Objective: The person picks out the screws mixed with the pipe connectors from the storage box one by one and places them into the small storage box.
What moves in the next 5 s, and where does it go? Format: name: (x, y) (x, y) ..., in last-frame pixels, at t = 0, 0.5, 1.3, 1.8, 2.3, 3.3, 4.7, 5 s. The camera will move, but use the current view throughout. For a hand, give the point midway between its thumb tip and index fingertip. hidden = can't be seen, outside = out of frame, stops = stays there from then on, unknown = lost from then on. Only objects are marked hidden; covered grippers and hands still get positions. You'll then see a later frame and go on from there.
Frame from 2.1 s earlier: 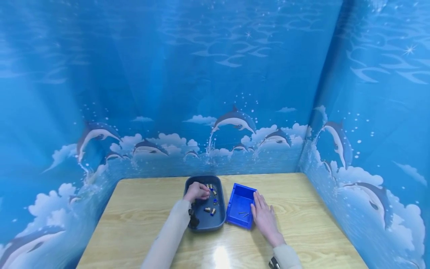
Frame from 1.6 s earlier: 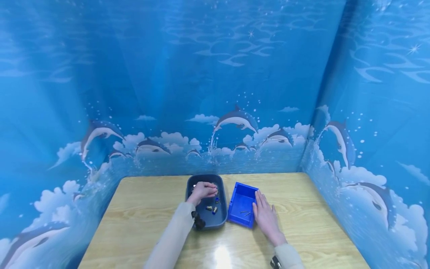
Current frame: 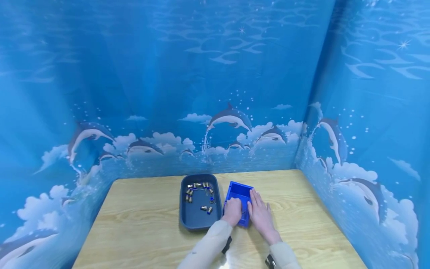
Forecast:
small metal screw: hidden hidden hidden hidden hidden (207, 190) (241, 193) (243, 199)
left hand: (238, 207) (238, 206) (223, 181) (206, 182) (205, 189) (206, 189) (240, 193) (243, 199)

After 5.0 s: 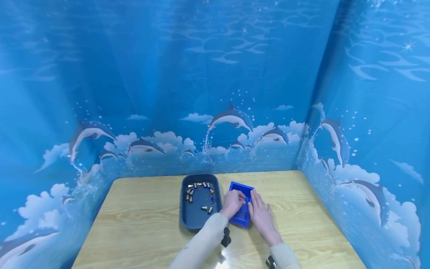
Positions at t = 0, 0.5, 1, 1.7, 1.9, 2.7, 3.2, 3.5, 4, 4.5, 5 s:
small metal screw: hidden (207, 197) (207, 197) hidden hidden hidden hidden hidden (210, 193) (216, 192) (233, 190)
left hand: (243, 200) (243, 204) (242, 204) (240, 186) (229, 182) (205, 194) (205, 198) (206, 199) (211, 193) (216, 191) (232, 189)

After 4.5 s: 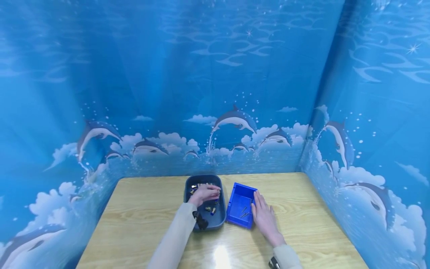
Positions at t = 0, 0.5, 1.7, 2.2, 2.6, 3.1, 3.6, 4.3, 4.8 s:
small metal screw: (220, 193) (237, 191) hidden hidden hidden hidden hidden hidden hidden
left hand: (219, 192) (236, 189) (245, 208) (246, 207) (247, 198) (238, 188) (222, 182) (208, 195) (211, 196)

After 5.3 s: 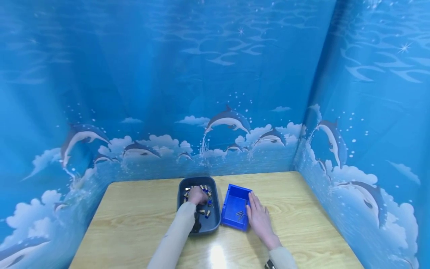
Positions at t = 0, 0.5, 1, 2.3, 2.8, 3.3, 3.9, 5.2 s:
small metal screw: hidden (206, 196) (208, 195) (233, 193) (240, 199) hidden hidden hidden
left hand: (203, 200) (205, 196) (206, 192) (233, 191) (239, 200) (238, 207) (238, 209) (209, 186)

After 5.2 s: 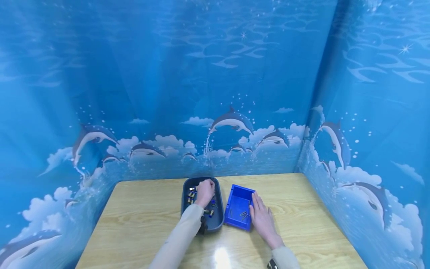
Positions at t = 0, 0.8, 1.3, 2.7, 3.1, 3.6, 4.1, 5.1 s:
small metal screw: hidden hidden hidden (208, 193) (216, 192) (229, 188) (241, 197) hidden
left hand: (213, 185) (202, 193) (200, 193) (208, 193) (216, 189) (228, 186) (241, 195) (242, 211)

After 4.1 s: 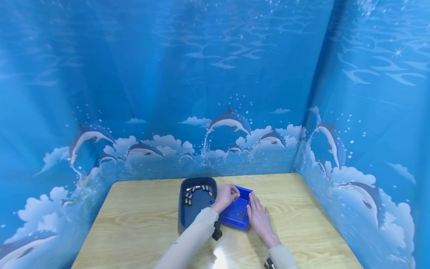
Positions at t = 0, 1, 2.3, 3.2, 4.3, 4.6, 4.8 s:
left hand: (239, 195) (239, 210) (217, 184) (207, 199) (208, 195) (211, 191) (215, 189)

